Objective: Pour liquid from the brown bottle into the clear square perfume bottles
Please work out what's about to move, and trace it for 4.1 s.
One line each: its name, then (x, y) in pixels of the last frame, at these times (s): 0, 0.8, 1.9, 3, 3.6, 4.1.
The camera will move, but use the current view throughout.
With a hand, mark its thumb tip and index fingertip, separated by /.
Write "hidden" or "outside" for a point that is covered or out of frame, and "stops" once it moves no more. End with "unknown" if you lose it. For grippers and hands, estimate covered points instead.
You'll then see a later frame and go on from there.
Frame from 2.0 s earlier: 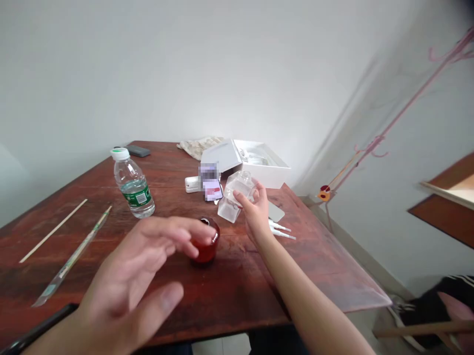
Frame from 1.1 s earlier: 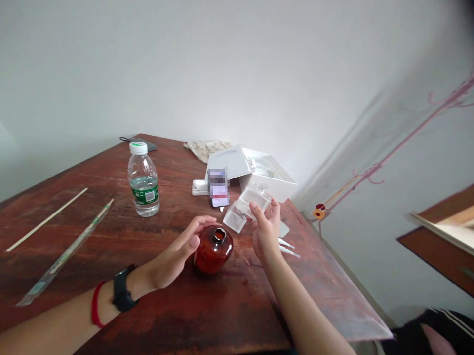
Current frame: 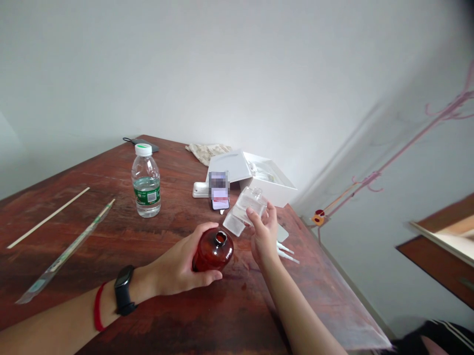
brown round bottle: (215, 250) (215, 250) (216, 250) (215, 249) (207, 232) (199, 219)
clear square perfume bottle: (250, 205) (250, 205) (249, 205) (248, 206) (249, 207) (236, 214)
left hand: (223, 277)/(221, 227) (222, 278)/(221, 227) (222, 276)/(222, 228) (223, 277)/(221, 227) (217, 251)/(210, 212) (210, 233)/(201, 200)
right hand: (249, 208)/(261, 200) (248, 208)/(259, 200) (247, 209)/(259, 200) (246, 209)/(258, 200) (252, 209)/(255, 196) (240, 223)/(237, 205)

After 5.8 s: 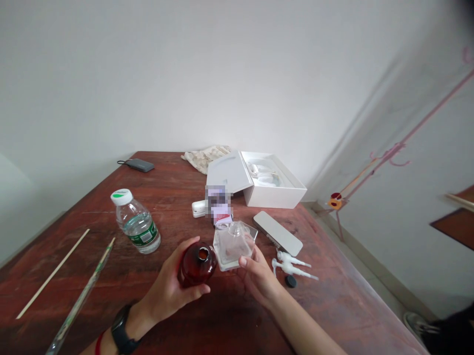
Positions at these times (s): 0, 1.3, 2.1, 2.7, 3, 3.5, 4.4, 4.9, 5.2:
clear square perfume bottle: (234, 246) (233, 246) (246, 234) (244, 237) (246, 239) (241, 243) (238, 246) stops
right hand: (237, 261)/(234, 235) (240, 259)/(232, 239) (257, 242)/(246, 224) (256, 244)/(244, 226) (259, 244)/(245, 223) (253, 250)/(242, 231) (247, 260)/(242, 226) stops

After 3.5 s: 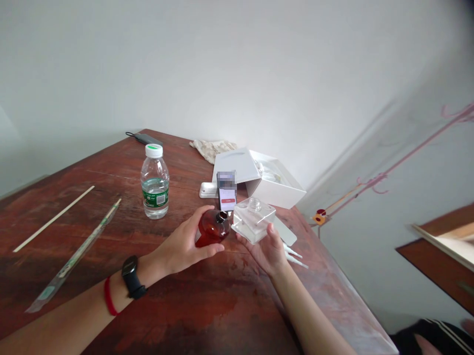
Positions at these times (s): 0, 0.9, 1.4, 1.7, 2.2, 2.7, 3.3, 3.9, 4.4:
right hand: (267, 224)/(253, 210) (261, 230)/(253, 206) (263, 232)/(256, 205) (263, 231)/(255, 205) (260, 230)/(250, 208) (250, 234)/(248, 208) (255, 233)/(245, 204) (250, 234)/(245, 206) (252, 232)/(250, 204)

